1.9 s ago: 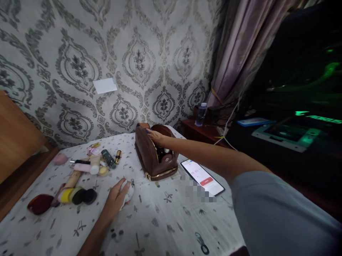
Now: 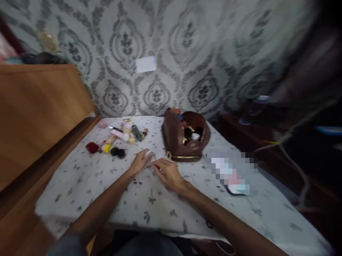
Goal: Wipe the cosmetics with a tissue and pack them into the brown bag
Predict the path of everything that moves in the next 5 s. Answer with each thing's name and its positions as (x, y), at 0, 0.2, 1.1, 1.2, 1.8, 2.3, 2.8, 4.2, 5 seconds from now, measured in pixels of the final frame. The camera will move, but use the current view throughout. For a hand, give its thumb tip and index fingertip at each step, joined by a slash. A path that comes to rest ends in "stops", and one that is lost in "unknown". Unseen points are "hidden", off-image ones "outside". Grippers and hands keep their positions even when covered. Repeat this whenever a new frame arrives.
white tissue: (150, 157) (141, 156) (109, 150) (105, 149) (145, 162) (141, 163) (136, 164) (136, 172) (137, 171)
red jar with gold band: (92, 147) (92, 147) (109, 152) (111, 153) (152, 164) (147, 163) (145, 163) stops
left hand: (153, 153)/(151, 157) (144, 150)/(143, 155) unknown
right hand: (153, 167)/(150, 169) (147, 167)/(146, 171) (142, 170)/(143, 175) (139, 167)/(139, 171) (143, 168)/(143, 158) (142, 170)/(144, 160) (141, 172)/(143, 155) (140, 171)/(144, 154) (141, 170)/(143, 157)

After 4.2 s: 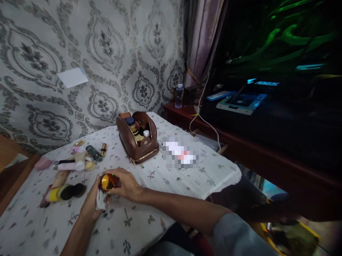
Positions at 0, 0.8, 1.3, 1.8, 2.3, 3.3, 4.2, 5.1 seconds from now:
white tissue: (100, 200) (100, 199) (100, 198) (104, 183) (107, 184) (102, 185) (100, 187) (101, 191)
red jar with gold band: (110, 182) (109, 185) (106, 185) (108, 179) (111, 183) (107, 190) (104, 191) (108, 187)
right hand: (104, 196)/(104, 174) (105, 194)/(102, 179) (99, 199)/(102, 179) (105, 189)/(107, 171) (107, 193)/(107, 176) (108, 200)/(101, 184) (107, 198)/(104, 183) (108, 197)/(107, 182)

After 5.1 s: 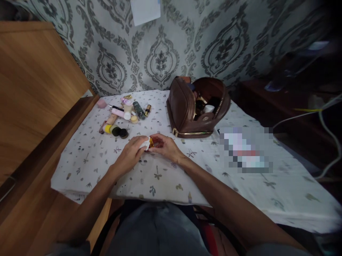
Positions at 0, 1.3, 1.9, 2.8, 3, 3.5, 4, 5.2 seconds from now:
white tissue: (145, 144) (143, 141) (136, 142) (143, 147) (139, 143) (144, 147) (149, 151) (153, 153)
red jar with gold band: (153, 143) (154, 133) (150, 147) (154, 144) (175, 115) (198, 88) (196, 88) hidden
left hand: (145, 146)/(150, 139) (145, 144)/(147, 140) (138, 143)/(140, 136) (146, 149)/(147, 140) (142, 145)/(142, 137) (146, 149)/(147, 140) (147, 152)/(152, 144) (149, 155)/(156, 148)
right hand: (148, 150)/(149, 139) (159, 131)/(151, 136) (154, 143)/(148, 141) (148, 150)/(149, 138) (173, 121)/(178, 105) (198, 96)/(198, 90) (198, 95)/(197, 89) unknown

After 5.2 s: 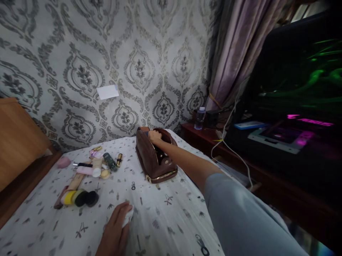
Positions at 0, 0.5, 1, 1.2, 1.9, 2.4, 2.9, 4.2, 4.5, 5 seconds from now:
white tissue: (128, 215) (128, 215) (104, 216) (85, 204) hidden hidden (103, 215) (115, 211) (112, 225) (98, 225)
pink jar: (64, 162) (64, 162) (64, 162) (64, 162) (63, 162) (60, 159) (117, 208) (121, 211) (118, 211) (117, 211)
left hand: (123, 222)/(131, 208) (122, 226)/(132, 207) (105, 222)/(112, 205) (88, 211)/(95, 201) (68, 160)/(57, 159) (58, 155)/(57, 160) (110, 215)/(109, 203) (112, 222)/(121, 208) (105, 233)/(122, 226) (94, 223)/(105, 223)

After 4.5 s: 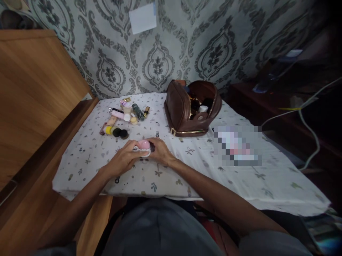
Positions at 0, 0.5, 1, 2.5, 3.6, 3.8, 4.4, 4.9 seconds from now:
white tissue: (142, 151) (131, 149) (135, 149) (141, 143) (142, 156) (141, 156) (139, 156) (145, 157)
pink jar: (146, 146) (144, 147) (146, 148) (148, 146) (150, 138) (150, 140) (151, 143) (209, 78)
left hand: (137, 154)/(149, 154) (129, 148)/(136, 150) (133, 147)/(141, 146) (141, 146)/(145, 140) (141, 143)/(140, 154) (142, 144)/(140, 155) (137, 145)/(136, 153) (145, 146)/(141, 155)
right hand: (142, 153)/(142, 143) (142, 155)/(142, 141) (142, 156)/(141, 140) (143, 153)/(146, 140) (145, 146)/(151, 134) (144, 148)/(150, 135) (148, 152)/(147, 137) (200, 88)/(207, 68)

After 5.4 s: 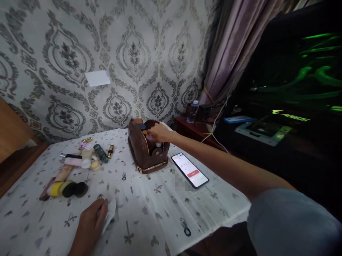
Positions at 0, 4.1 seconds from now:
white tissue: (110, 213) (105, 177)
pink jar: (151, 138) (135, 144)
left hand: (107, 203)/(105, 215) (109, 176)/(109, 179)
right hand: (148, 136)/(149, 135) (103, 182)/(95, 181)

